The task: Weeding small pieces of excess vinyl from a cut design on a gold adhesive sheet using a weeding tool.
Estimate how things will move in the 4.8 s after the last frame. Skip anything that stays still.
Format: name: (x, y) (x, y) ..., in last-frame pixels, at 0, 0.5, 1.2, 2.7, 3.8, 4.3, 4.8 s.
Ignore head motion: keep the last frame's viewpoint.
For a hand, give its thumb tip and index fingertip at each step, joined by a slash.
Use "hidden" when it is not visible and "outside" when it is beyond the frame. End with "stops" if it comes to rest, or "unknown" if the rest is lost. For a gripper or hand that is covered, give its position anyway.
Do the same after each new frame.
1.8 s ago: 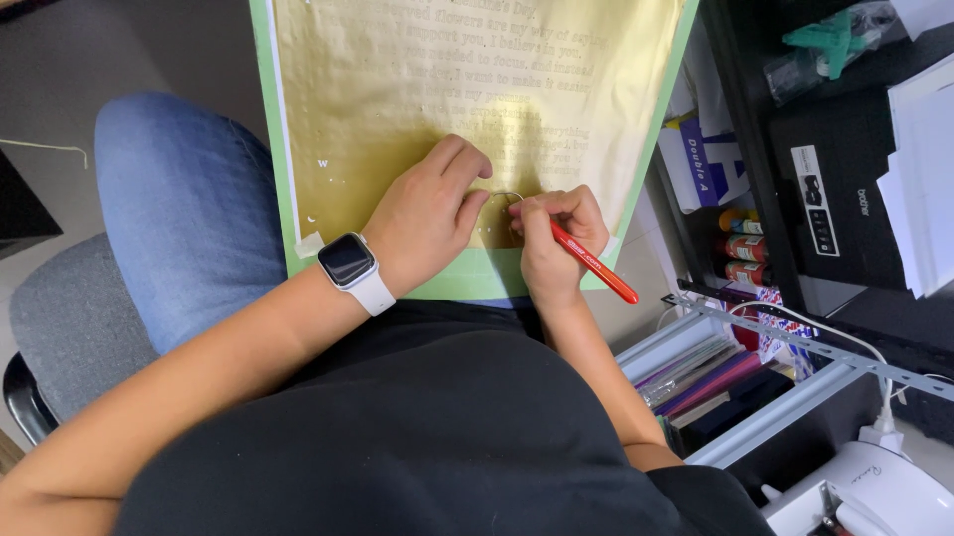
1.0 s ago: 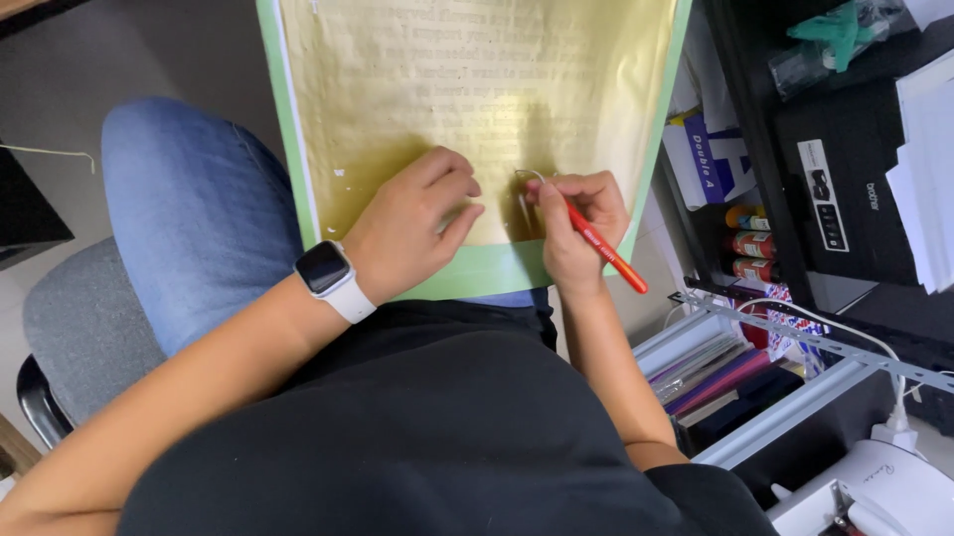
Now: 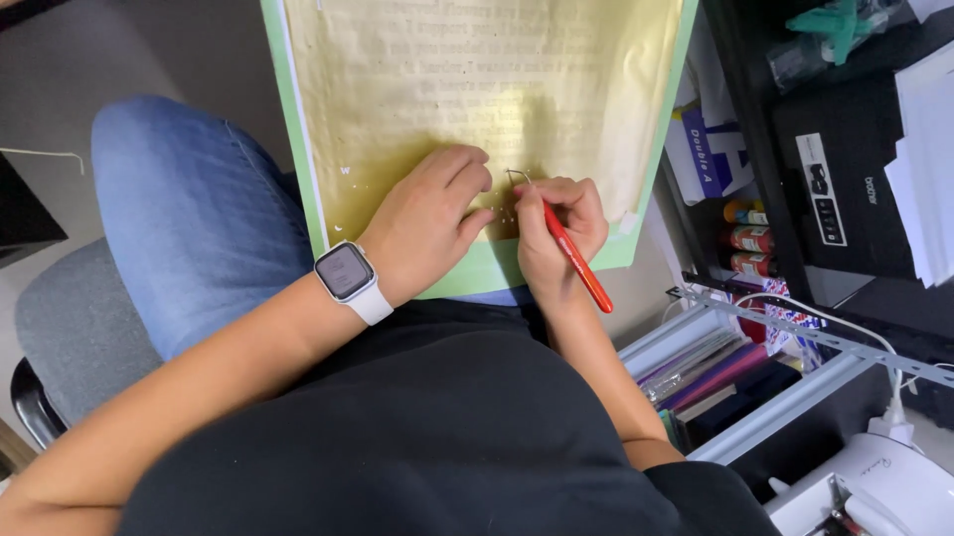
red-handled weeding tool: (565, 243) (563, 245) (569, 239) (588, 233) (565, 234) stops
left hand: (491, 211)/(481, 192) (490, 212)/(481, 193) (491, 212)/(482, 188) (485, 159)/(476, 166) (488, 185)/(489, 174) (488, 184)/(488, 175) (499, 175)/(496, 161)

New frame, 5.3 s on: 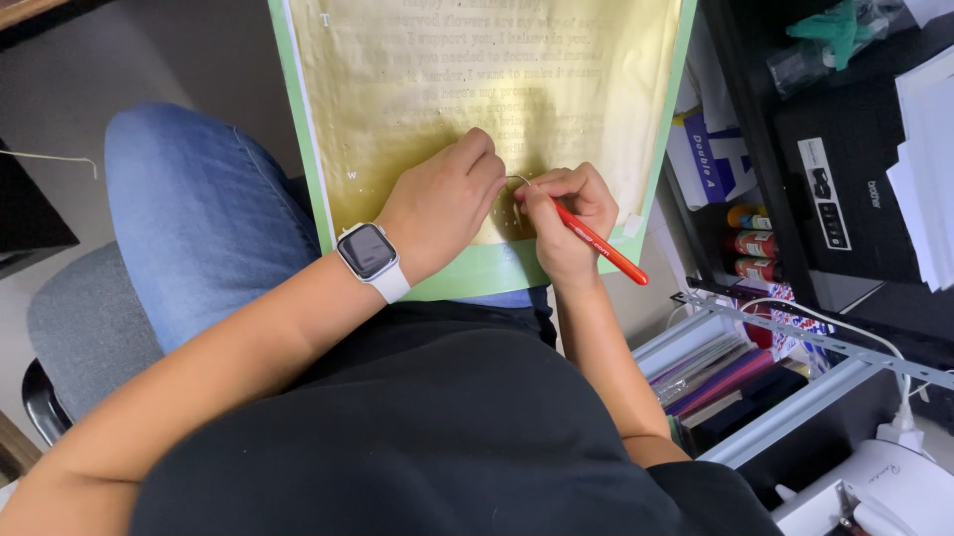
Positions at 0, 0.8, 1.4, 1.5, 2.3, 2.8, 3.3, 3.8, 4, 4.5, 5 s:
red-handled weeding tool: (583, 231) (570, 241) (566, 244) (567, 244) (574, 238) (584, 236) (586, 227) (558, 243) stops
green cutting mat with gold vinyl sheet: (481, 118) (500, 119) (495, 123) (496, 123) (498, 122) (501, 119) (512, 120) stops
left hand: (505, 177)/(487, 183) (489, 210)/(505, 169) (488, 213)/(500, 177) (487, 212)/(499, 176) (505, 182)/(502, 149) (510, 176)/(498, 179) (474, 201)/(492, 164) (479, 203)/(494, 166) (479, 203)/(494, 166) (480, 196)/(493, 164) (480, 193)/(492, 163)

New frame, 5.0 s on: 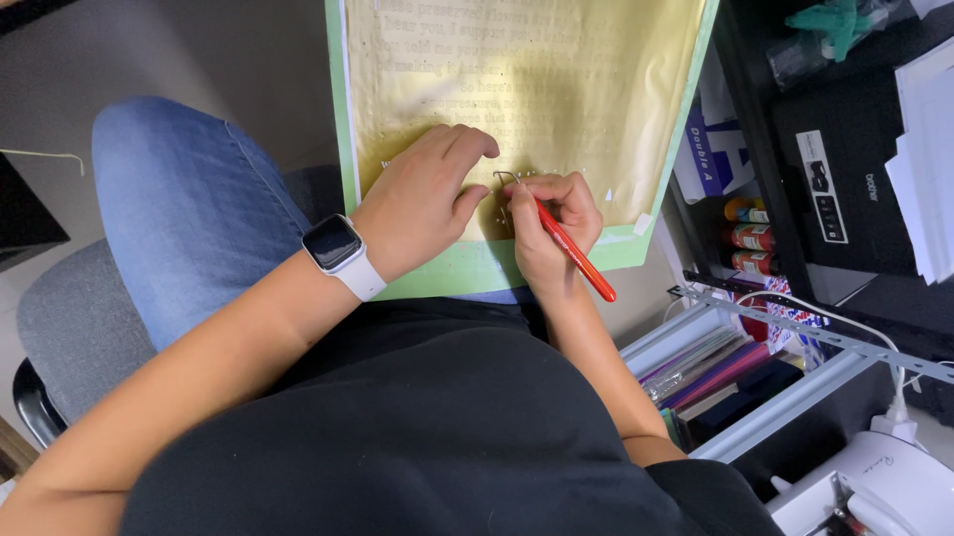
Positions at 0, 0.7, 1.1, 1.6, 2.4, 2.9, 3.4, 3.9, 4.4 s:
red-handled weeding tool: (559, 235) (569, 235) (589, 218) (555, 242) (558, 241) (560, 241) (555, 237) stops
left hand: (479, 188)/(491, 157) (496, 174)/(482, 182) (479, 166)/(493, 156) (469, 188)/(484, 150) (472, 187)/(486, 149) (489, 175)/(485, 178) (478, 157)/(477, 165) (468, 171)/(476, 147) (471, 176)/(475, 144)
right hand: (519, 184)/(528, 196) (522, 189)/(536, 199) (542, 172)/(550, 180) (520, 183)/(529, 200) (519, 187)/(530, 206) (516, 188)/(529, 205) (513, 184)/(524, 201) stops

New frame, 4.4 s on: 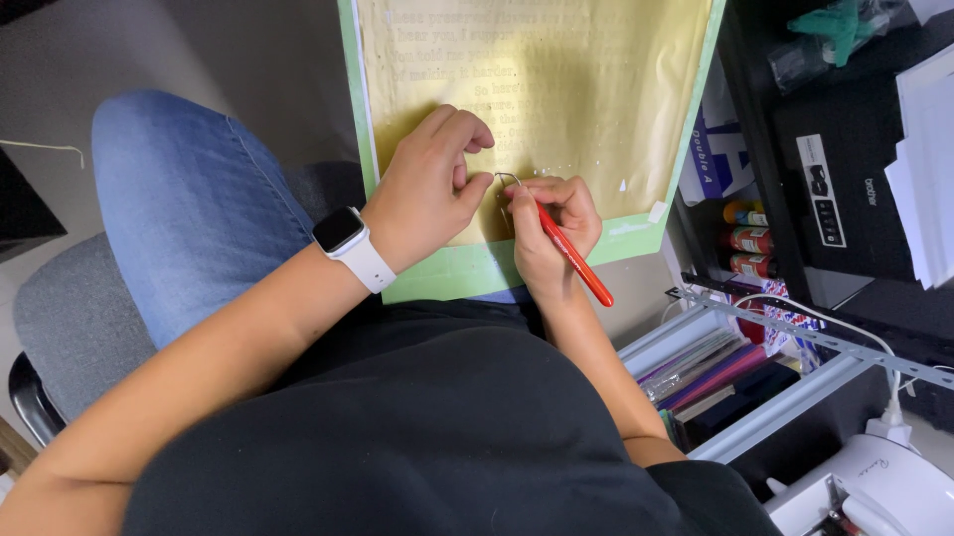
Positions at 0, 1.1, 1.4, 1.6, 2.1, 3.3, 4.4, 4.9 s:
red-handled weeding tool: (559, 238) (583, 221) (583, 223) (558, 238) (549, 242) (556, 236) (599, 220) (560, 237)
green cutting mat with gold vinyl sheet: (528, 113) (528, 110) (534, 111) (535, 114) (533, 113) (534, 113) (541, 112) (569, 122)
left hand: (481, 178)/(486, 146) (482, 160)/(472, 170) (471, 172)/(482, 151) (467, 183)/(482, 151) (469, 182)/(480, 150) (472, 179)/(480, 148) (473, 199)/(474, 159) (485, 201)/(489, 143)
right hand: (520, 186)/(530, 201) (537, 174)/(551, 187) (530, 175)/(542, 185) (514, 187)/(527, 199) (508, 189)/(518, 202) (513, 188)/(524, 201) (546, 172)/(562, 182) (517, 184)/(530, 199)

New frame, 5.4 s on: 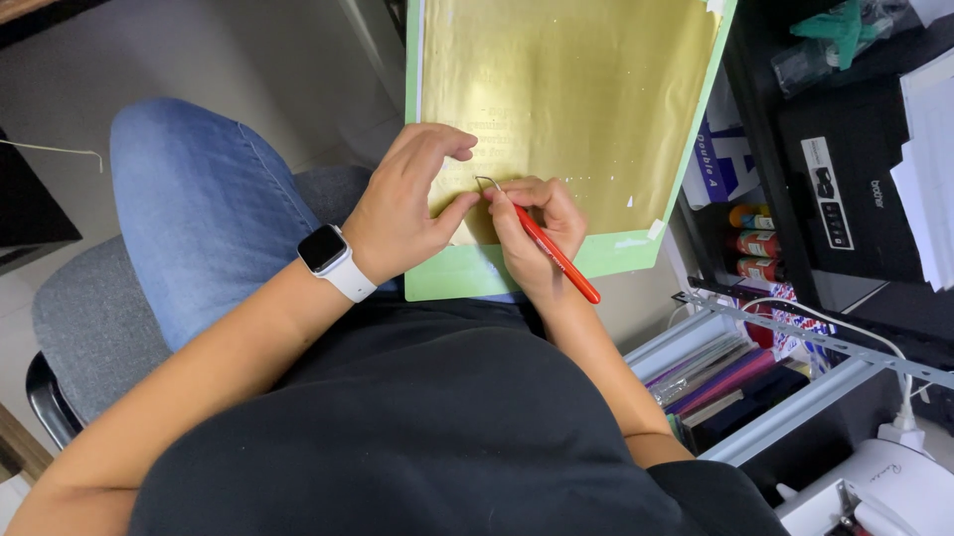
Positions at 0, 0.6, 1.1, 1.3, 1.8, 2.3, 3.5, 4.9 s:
red-handled weeding tool: (541, 238) (535, 241) (542, 238) (544, 235) (545, 233) (561, 222) (527, 231) (529, 224)
left hand: (474, 191)/(474, 144) (459, 188)/(475, 144) (460, 188)/(474, 144) (462, 186)/(473, 147) (465, 182)/(474, 140) (473, 177)/(457, 184) (444, 173)/(413, 94) (459, 174)/(423, 106)
right hand: (495, 193)/(509, 203) (487, 196)/(498, 204) (492, 195)/(504, 203) (496, 192)/(508, 204) (494, 192)/(507, 202) (500, 184)/(515, 190) (476, 187)/(491, 198) (479, 184)/(491, 196)

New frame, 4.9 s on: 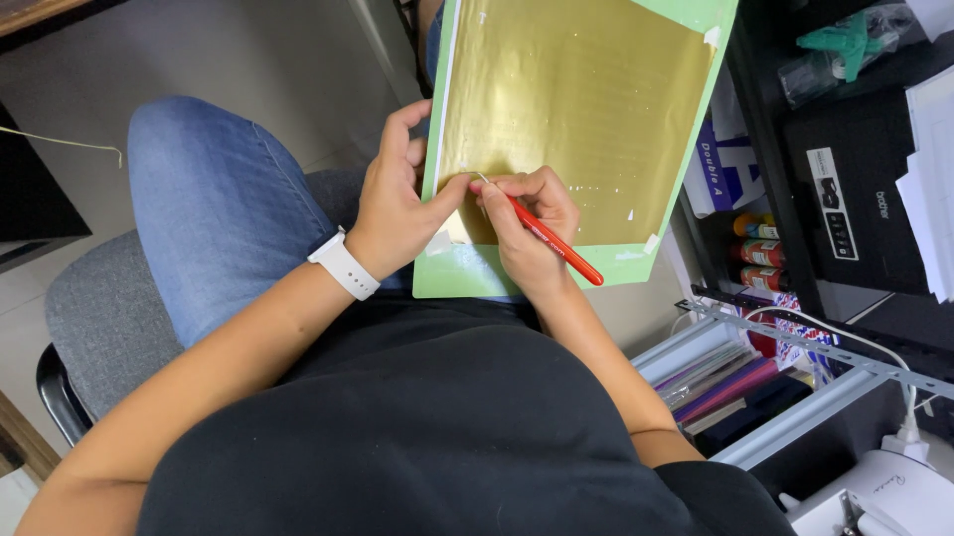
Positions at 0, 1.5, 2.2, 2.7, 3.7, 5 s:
red-handled weeding tool: (538, 228) (540, 226) (536, 221) (532, 211) (491, 223) (466, 236)
green cutting mat with gold vinyl sheet: (566, 137) (568, 139) (573, 140) (539, 126) (489, 119) (500, 125)
left hand: (470, 177)/(437, 110) (461, 179)/(438, 108) (457, 174)/(439, 110) (408, 179)/(394, 118) (350, 143)/(320, 85) (382, 171)/(344, 106)
right hand: (489, 188)/(501, 199) (491, 184)/(502, 198) (483, 184)/(494, 195) (468, 185)/(482, 177) (439, 192)/(457, 199) (420, 197)/(430, 208)

